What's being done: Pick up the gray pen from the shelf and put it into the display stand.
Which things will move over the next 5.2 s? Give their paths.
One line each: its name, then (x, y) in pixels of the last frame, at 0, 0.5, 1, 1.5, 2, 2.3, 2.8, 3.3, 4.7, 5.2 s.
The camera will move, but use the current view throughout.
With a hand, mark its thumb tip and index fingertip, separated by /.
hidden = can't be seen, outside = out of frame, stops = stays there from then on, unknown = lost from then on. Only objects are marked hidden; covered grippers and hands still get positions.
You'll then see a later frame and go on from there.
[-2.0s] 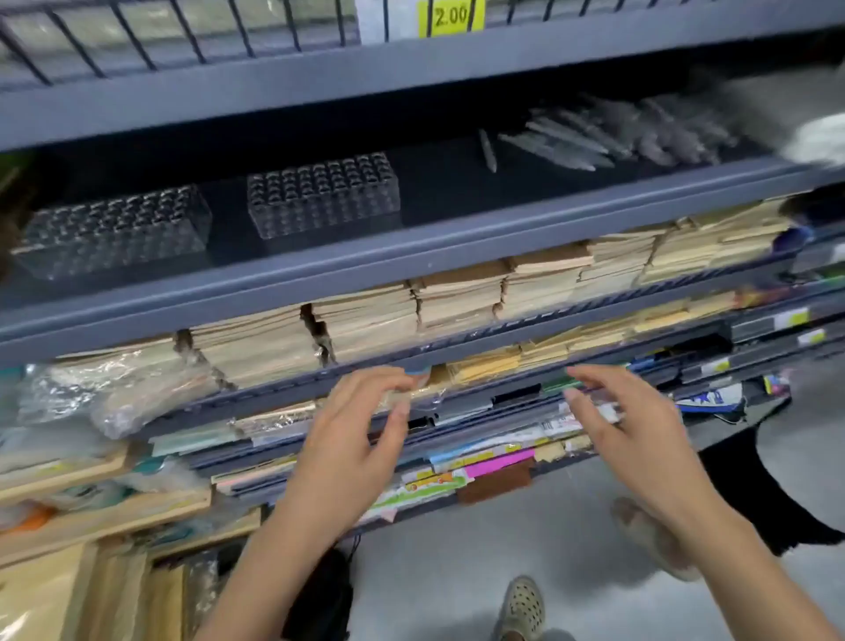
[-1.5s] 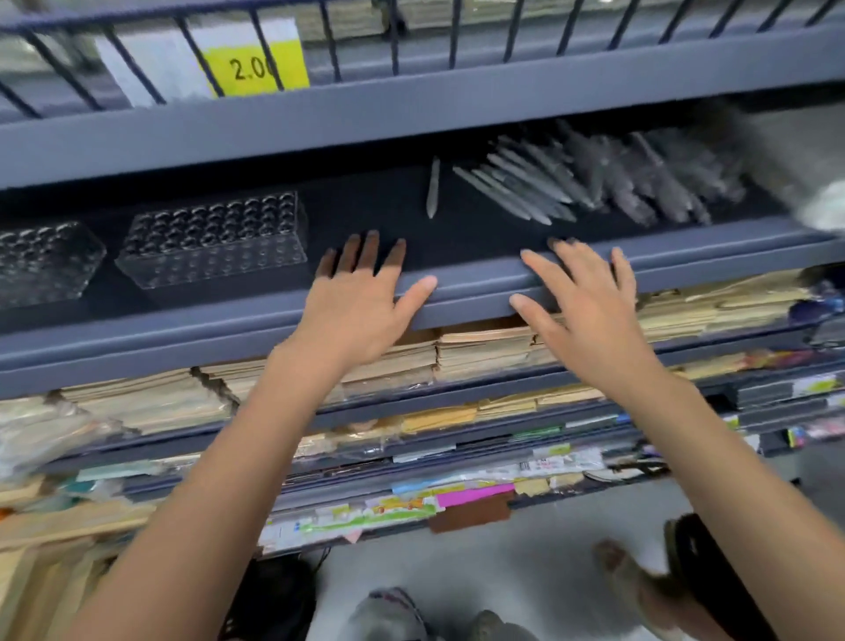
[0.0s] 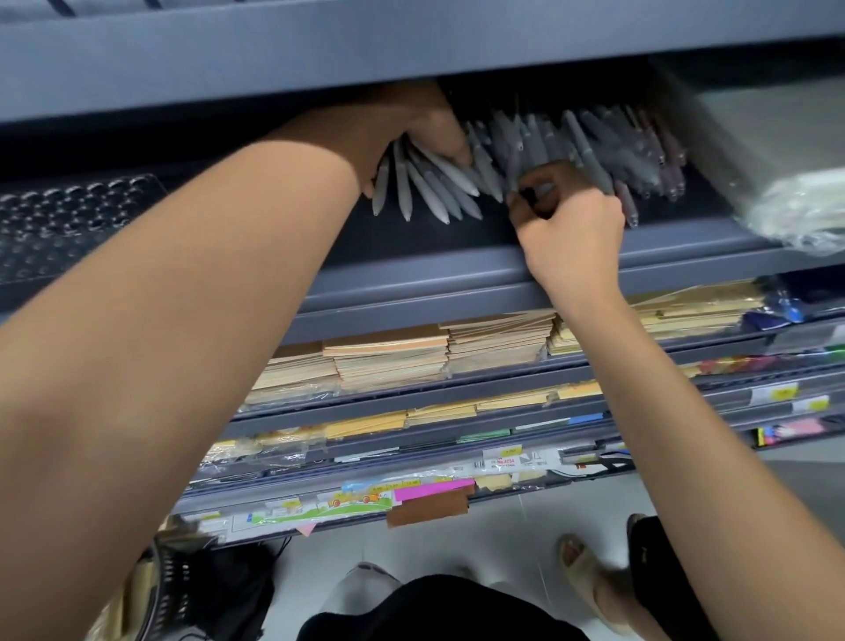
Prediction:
bunch of gray pens: (429, 178) (440, 175) (435, 177) (428, 181) (424, 180) (401, 185) (357, 175) (349, 178) outside outside
gray pen: hidden hidden hidden hidden hidden hidden hidden hidden (274, 299) outside
left hand: (467, 168)/(415, 171) (477, 168)/(455, 162) (462, 180)/(431, 176) (442, 181)/(434, 195) (443, 179)/(425, 184) (413, 194)/(400, 203) (378, 163)/(375, 178) (364, 158)/(367, 167) (52, 345)/(62, 345) outside
right hand: (522, 189)/(525, 182) (535, 199)/(526, 193) (511, 188)/(516, 202) (517, 199)/(518, 211) (521, 198)/(522, 217) (521, 196)/(523, 218) (523, 196)/(523, 218) (492, 193)/(516, 205) (255, 333)/(243, 331) outside

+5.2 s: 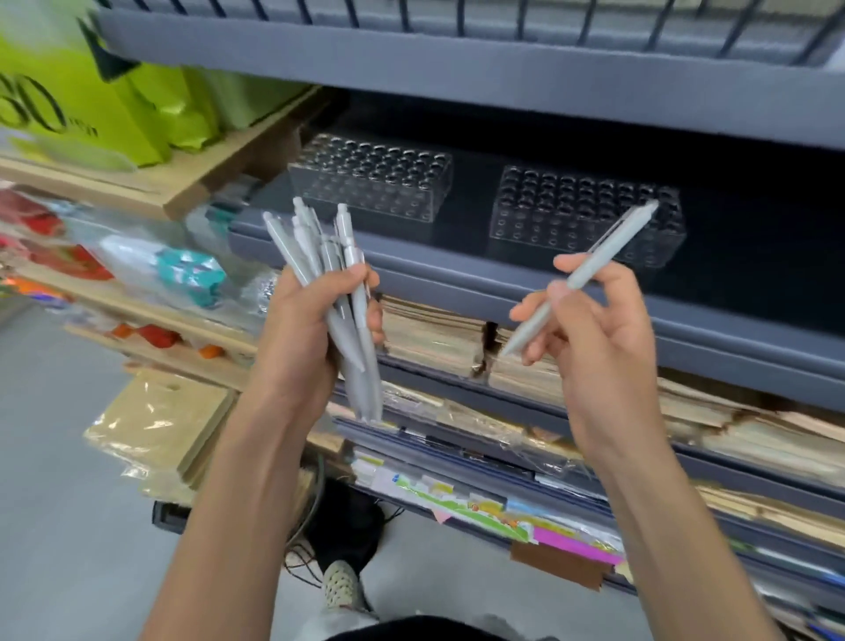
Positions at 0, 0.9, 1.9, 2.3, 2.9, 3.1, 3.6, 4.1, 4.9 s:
bunch of gray pens: (337, 301) (216, 227) (203, 229) (221, 238) (233, 232) (242, 234) (254, 232) (229, 216) (232, 240)
gray pen: (581, 278) (339, 113) (327, 109) (328, 117) (293, 112) (293, 112) (293, 112) (293, 112) hidden
gray pen: hidden hidden hidden hidden hidden (263, 213) (271, 202) (317, 162) (300, 117)
left hand: (367, 273)/(371, 276) (225, 191)/(224, 193) (205, 192)/(233, 204) (220, 202)/(249, 211) (249, 206)/(262, 198) (257, 204)/(264, 191) (263, 197)/(254, 182) (225, 183)/(213, 174) (243, 208)/(249, 204)
right hand: (554, 287)/(552, 267) (340, 132)/(323, 110) (334, 99)/(333, 109) (321, 107)/(337, 107) (239, 167)/(259, 173) (262, 166)/(274, 172) (276, 157)/(278, 170) (371, 112)/(353, 120) (302, 77)/(318, 104)

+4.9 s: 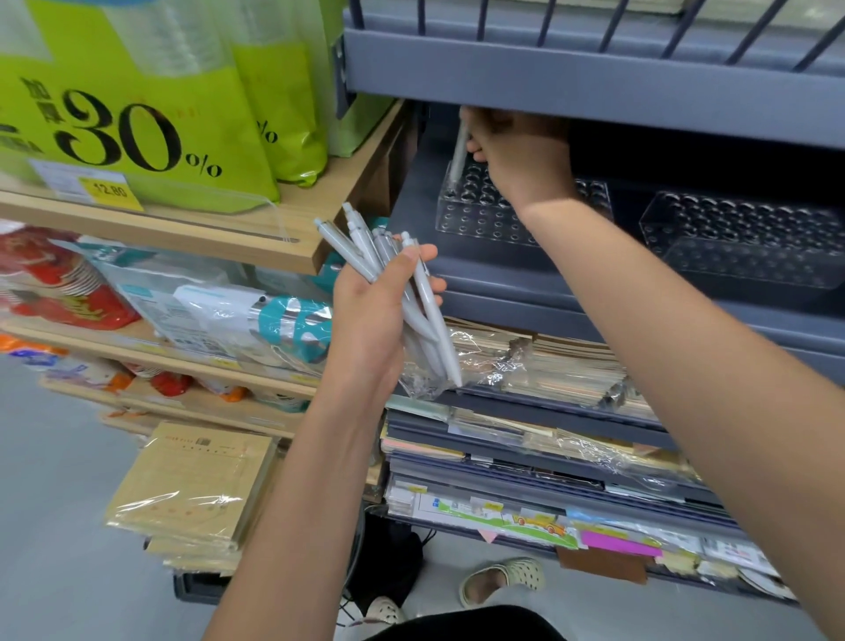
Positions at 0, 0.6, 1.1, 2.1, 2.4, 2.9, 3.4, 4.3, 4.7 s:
bunch of gray pens: (396, 291) (392, 296) (386, 274) (372, 288) (367, 291) (370, 292) (382, 277) (368, 293) (361, 297)
gray pen: (433, 311) (423, 316) (424, 289) (477, 147) (457, 157) stops
gray pen: hidden hidden hidden hidden hidden hidden (411, 288) (516, 180) (462, 155)
left hand: (411, 253)/(417, 248) (401, 256)/(401, 254) (403, 230)/(402, 227) (381, 239)/(389, 246) (376, 246)/(378, 248) (381, 242)/(386, 250) (394, 237)/(398, 233) (376, 238)/(376, 245) (366, 259)/(364, 264)
right hand: (468, 103)/(466, 132) (455, 123)/(465, 138) (443, 301)/(451, 307) (479, 145)/(476, 158) (457, 153)/(467, 157) (453, 159)/(464, 158) (426, 309)/(432, 314) (511, 197)/(516, 183) (473, 141)/(479, 140)

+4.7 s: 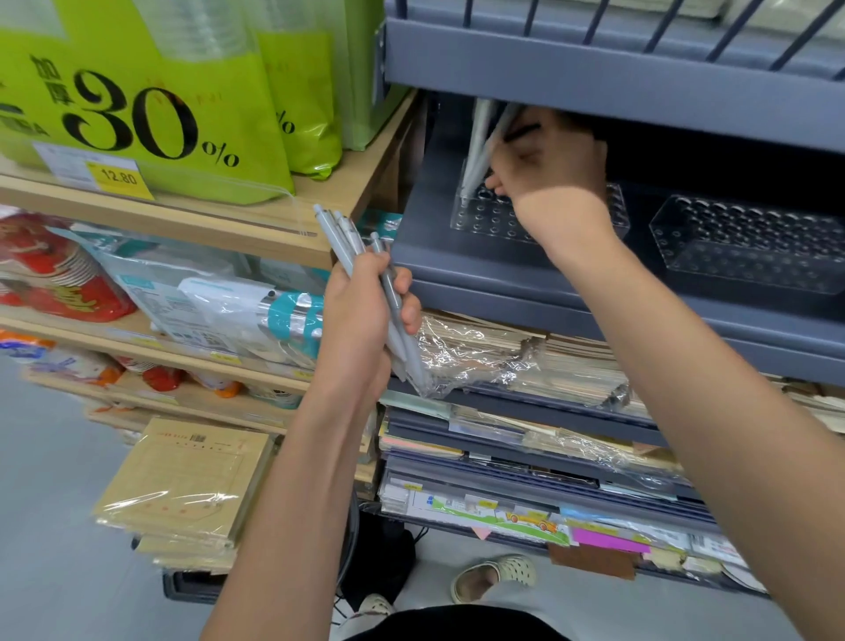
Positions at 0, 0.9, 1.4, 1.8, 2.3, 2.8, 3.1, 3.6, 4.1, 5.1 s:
bunch of gray pens: (378, 293) (370, 293) (375, 294) (398, 294) (423, 296) (430, 288) (422, 290) (410, 301) (412, 296) (414, 313)
gray pen: (487, 152) (471, 169) (473, 169) (487, 169) stops
gray pen: hidden (396, 304) (408, 308) (430, 306) (493, 235) (546, 163) (524, 143) (492, 143) stops
gray pen: hidden hidden hidden hidden hidden hidden hidden (435, 298) (439, 290) (527, 146)
left hand: (384, 255)/(382, 260) (389, 249)/(387, 251) (408, 257)/(403, 263) (431, 257)/(430, 264) (449, 260)/(468, 272) (454, 247)/(478, 250) (439, 248)/(439, 266) (432, 275)/(432, 280) (434, 275)/(439, 274) (429, 290)/(432, 292)
right hand: (495, 139)/(501, 138) (467, 162)/(479, 165) (469, 164)/(477, 164) (442, 217)/(444, 221) (530, 160)/(532, 167) (567, 145)/(565, 151) (547, 134)/(536, 146) (497, 125)/(497, 138) (502, 165)/(501, 176) (565, 123)/(551, 136)

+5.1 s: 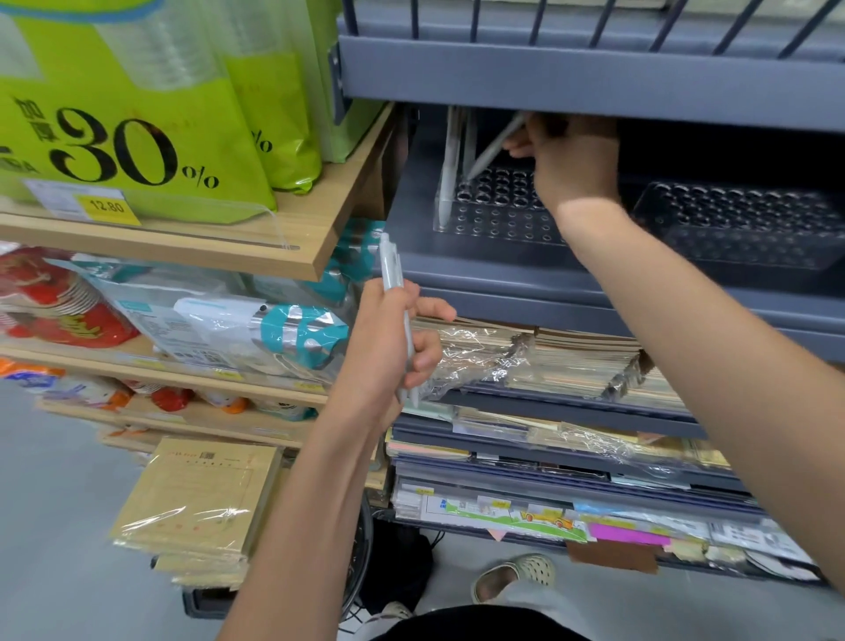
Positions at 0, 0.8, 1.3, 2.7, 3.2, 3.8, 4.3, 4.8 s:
bunch of gray pens: (399, 317) (395, 303) (405, 277) hidden hidden hidden hidden hidden
gray pen: (496, 145) (468, 147) (468, 147) hidden hidden hidden hidden hidden
gray pen: hidden (402, 303) (440, 254) (468, 156) (469, 149) (469, 149) (469, 149) hidden
gray pen: hidden hidden hidden (410, 273) (421, 238) (494, 190) (496, 157) (473, 169)
left hand: (413, 293)/(415, 295) (399, 277)/(414, 288) (422, 278)/(443, 270) (397, 270)/(422, 268) (407, 262)/(408, 249) (422, 219)/(426, 206) (467, 222)/(447, 171) (458, 223)/(445, 174)
right hand: (536, 120)/(522, 134) (496, 109)/(500, 121) (455, 201)/(458, 206) (463, 126)/(469, 148) (464, 166)/(463, 195) (503, 178)/(505, 175) (523, 121)/(521, 126) (474, 123)/(483, 141)

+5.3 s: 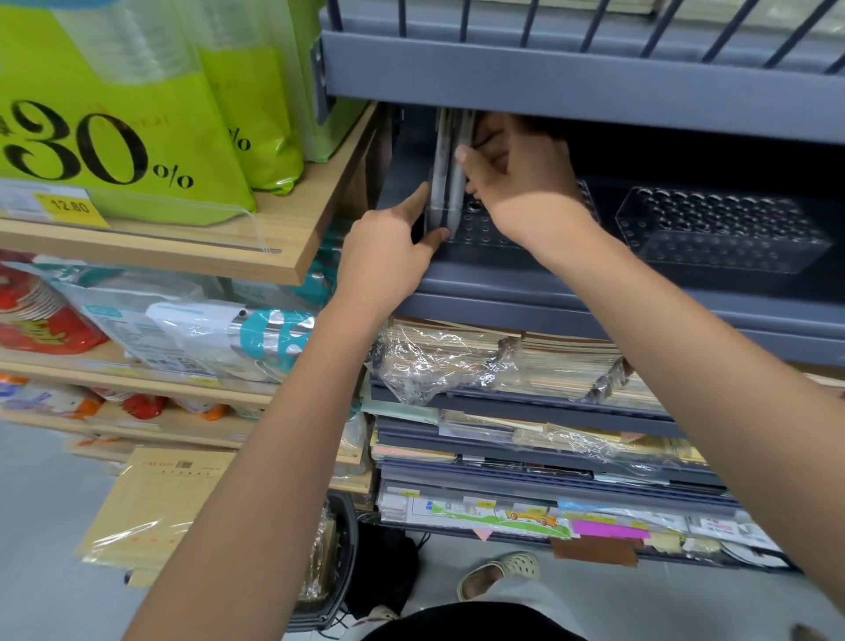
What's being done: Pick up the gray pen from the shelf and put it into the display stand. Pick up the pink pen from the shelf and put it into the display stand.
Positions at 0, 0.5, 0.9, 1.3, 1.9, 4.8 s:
left hand: (442, 227)/(429, 174) (442, 227)/(431, 175) (428, 221)/(409, 185) (408, 366)/(429, 363) outside unknown
right hand: (459, 144)/(469, 147) (459, 146)/(468, 147) (497, 154)/(502, 151) (647, 381)/(630, 383) outside outside

